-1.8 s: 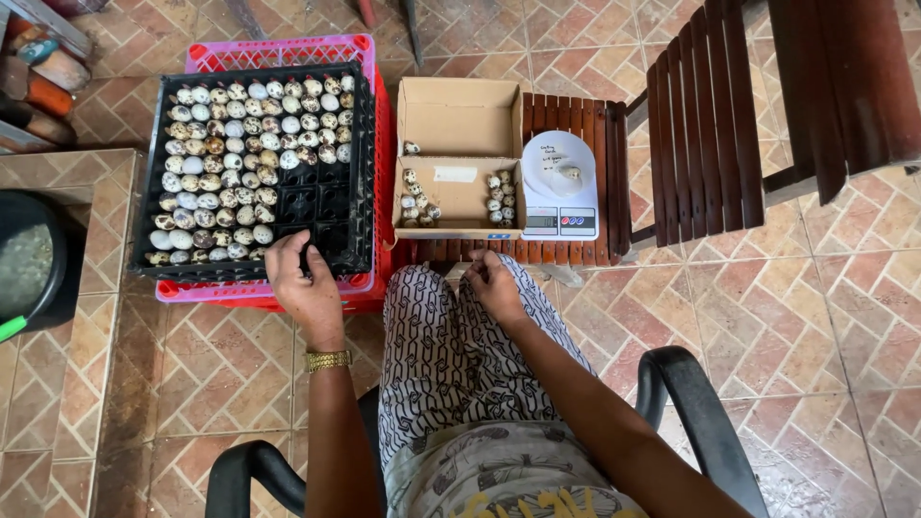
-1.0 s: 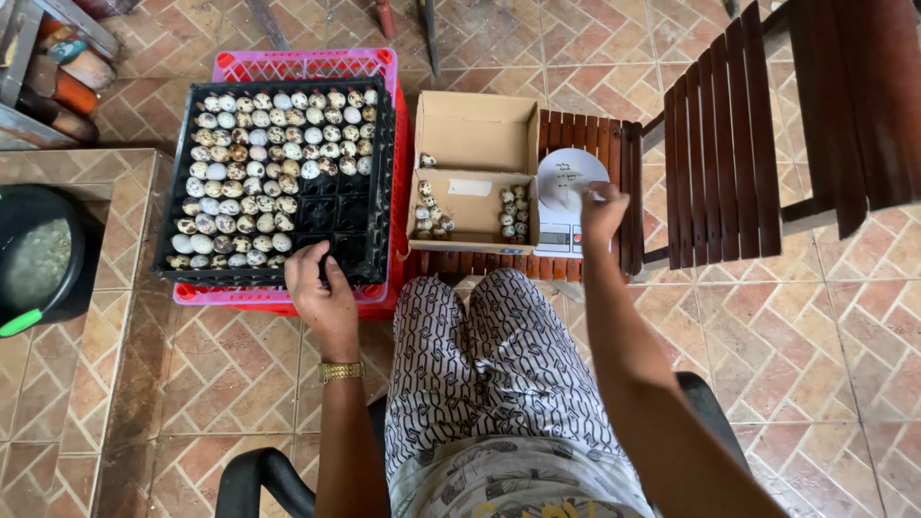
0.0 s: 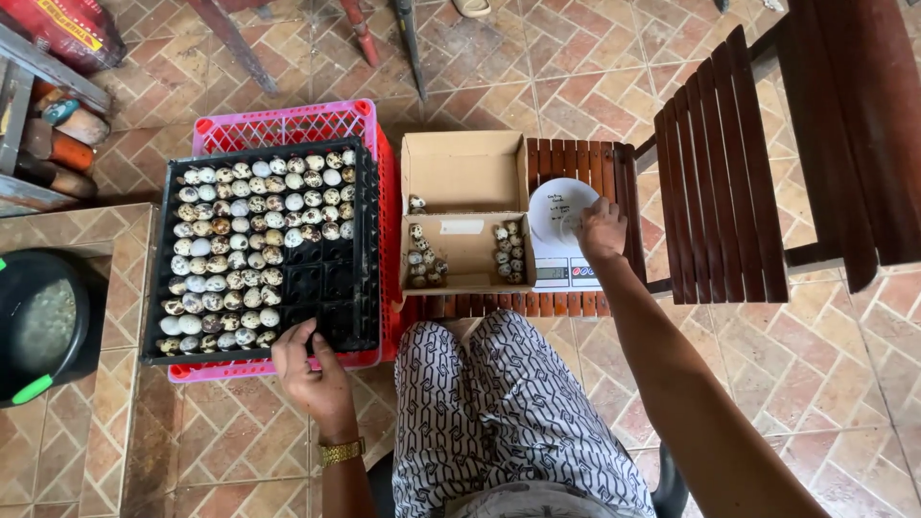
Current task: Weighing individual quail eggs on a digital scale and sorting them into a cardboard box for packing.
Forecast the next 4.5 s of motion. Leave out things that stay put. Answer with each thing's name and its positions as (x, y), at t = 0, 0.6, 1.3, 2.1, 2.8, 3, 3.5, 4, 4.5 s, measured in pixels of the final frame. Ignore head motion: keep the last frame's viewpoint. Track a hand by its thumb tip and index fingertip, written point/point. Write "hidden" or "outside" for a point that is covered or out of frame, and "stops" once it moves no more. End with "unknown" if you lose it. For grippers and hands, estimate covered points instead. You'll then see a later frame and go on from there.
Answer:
speckled quail egg: (578, 230) (537, 216) (431, 237) hidden hidden hidden hidden hidden hidden
left hand: (310, 334)/(313, 322) (313, 338)/(312, 323) (313, 335)/(312, 320) (305, 339)/(307, 326) (342, 234)/(337, 220) (352, 234)/(341, 224) (352, 236)/(340, 222) (356, 234)/(344, 221) (355, 236)/(348, 219)
right hand: (571, 226)/(587, 218) (527, 213)/(535, 212) (432, 232)/(443, 237) (441, 232)/(450, 224) (468, 333)/(466, 322) (470, 332)/(468, 324) (467, 332)/(464, 327) stops

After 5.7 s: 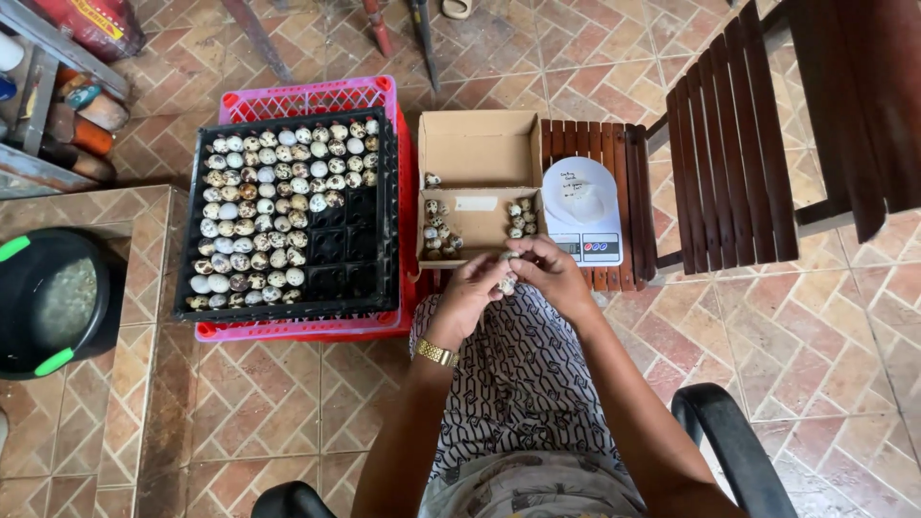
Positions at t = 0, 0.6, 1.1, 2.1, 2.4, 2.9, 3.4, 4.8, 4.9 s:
pale gray quail egg: (511, 258) (522, 264) hidden hidden hidden (580, 206) stops
dark-speckled quail egg: (507, 285) (506, 300) (463, 343) (451, 339) (447, 339) (454, 352) (473, 358) (467, 363) (466, 362)
left hand: (511, 262)/(509, 255) (502, 276)/(513, 279) (451, 334)/(463, 336) (438, 334)/(449, 334) (435, 337)/(446, 334) (441, 345)/(455, 343) (461, 344)/(472, 338) stops
right hand: (510, 265)/(510, 242) (505, 275)/(512, 259) (591, 201)/(602, 201) (566, 202)/(584, 197) (565, 201)/(586, 194) (586, 212)/(586, 214) (486, 313)/(486, 310) (513, 290)/(509, 288) (551, 264)/(546, 264)

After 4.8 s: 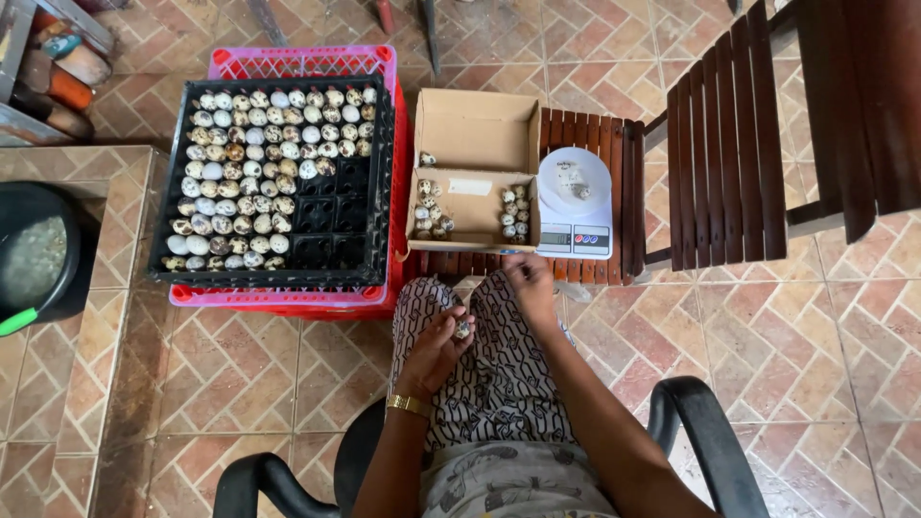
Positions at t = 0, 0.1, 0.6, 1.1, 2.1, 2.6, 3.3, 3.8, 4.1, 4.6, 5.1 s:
pale gray quail egg: (581, 190) (581, 190) (581, 190) (578, 188) (578, 191) (527, 199) (449, 212) (450, 210) hidden hidden hidden
right hand: (510, 262)/(506, 260) (549, 240)/(544, 239) (593, 179)/(598, 177) (582, 184)/(597, 177) (581, 191)/(601, 177) (541, 165)/(557, 163) (442, 208)/(443, 205) (444, 205)/(450, 208) (447, 235)/(449, 226) (468, 328)/(464, 307) (460, 341)/(465, 319)

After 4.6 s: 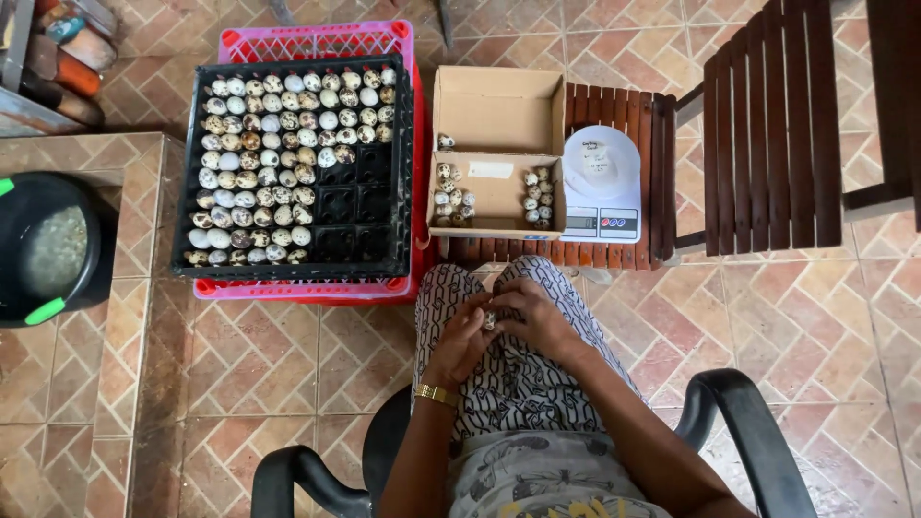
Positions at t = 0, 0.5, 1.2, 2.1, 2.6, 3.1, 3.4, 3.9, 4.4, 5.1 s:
dark-speckled quail egg: (489, 321) (491, 324) (610, 163) (601, 166) (611, 167) stops
left hand: (483, 305)/(491, 295) (488, 308)/(497, 297) (477, 301)/(492, 288) (477, 297)/(491, 286) (477, 301)/(490, 288) (477, 298)/(477, 292) (478, 301)/(475, 293) (479, 300)/(471, 295) (477, 305)/(480, 292) (474, 305)/(488, 294)
right hand: (493, 325)/(488, 302) (486, 339)/(490, 315) (606, 163)/(621, 161) (597, 174)/(616, 168) (567, 218)/(568, 205) (470, 307)/(472, 294) (470, 309)/(471, 296) (470, 308)/(471, 297) (473, 304)/(471, 293) (632, 170)/(637, 167)

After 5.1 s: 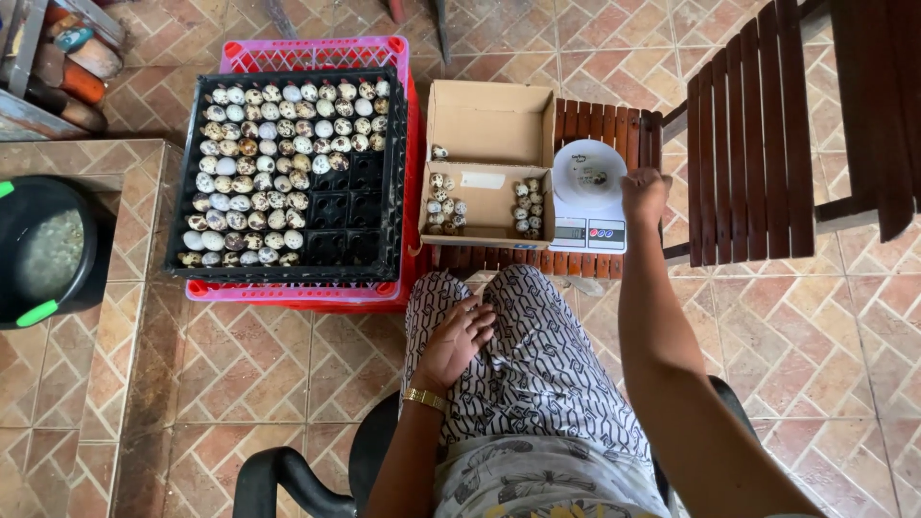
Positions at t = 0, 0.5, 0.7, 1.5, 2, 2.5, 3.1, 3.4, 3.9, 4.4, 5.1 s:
dark-speckled quail egg: (599, 177) (599, 177) (599, 177) hidden hidden hidden (468, 204) (459, 198) (464, 197) hidden hidden
left hand: (464, 306)/(479, 296) (466, 300)/(483, 292) (467, 301)/(484, 292) (467, 301)/(483, 293) (468, 300)/(484, 293) (466, 302)/(482, 293) (462, 299)/(480, 291) (457, 296)/(479, 288) (456, 294)/(475, 284) (463, 302)/(482, 290) (501, 351)/(506, 338)
right hand: (622, 180)/(626, 177) (618, 175)/(618, 166) (606, 176)/(607, 171) (608, 185)/(603, 181) (606, 183)/(606, 178) (594, 176)/(607, 170) (468, 202)/(479, 195) (456, 197)/(468, 198) (461, 195)/(463, 193) (484, 196)/(484, 188) (502, 272)/(501, 268)

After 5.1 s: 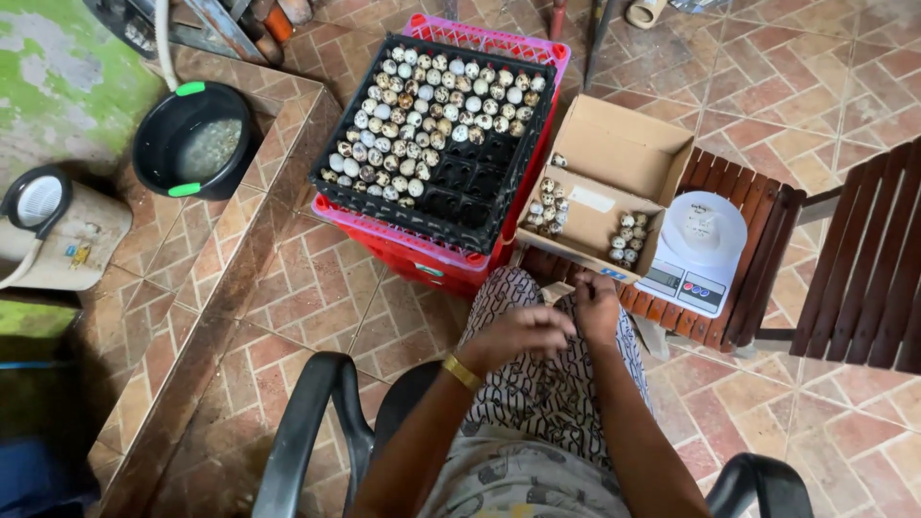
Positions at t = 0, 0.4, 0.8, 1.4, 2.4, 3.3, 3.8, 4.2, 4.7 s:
brown-spotted quail egg: (476, 135) (476, 135) (476, 135) hidden (570, 269) (567, 311) (710, 236) (696, 235) (702, 227)
whitish quail egg: (459, 134) hidden hidden hidden (557, 282) (556, 329) (551, 321) stops
left hand: (563, 337)/(571, 330) (471, 126)/(477, 122) (479, 142)/(472, 121) (477, 148)/(475, 127) (565, 259)/(572, 263) (565, 308)/(564, 317) (557, 301)/(567, 308) stops
right hand: (580, 280)/(580, 276) (585, 276)/(582, 270) (580, 278)/(577, 273) (579, 279)/(574, 273) (598, 271)/(596, 265) (564, 320)/(571, 306) (707, 236)/(717, 241) (700, 237)/(710, 241) (717, 226)/(723, 224)

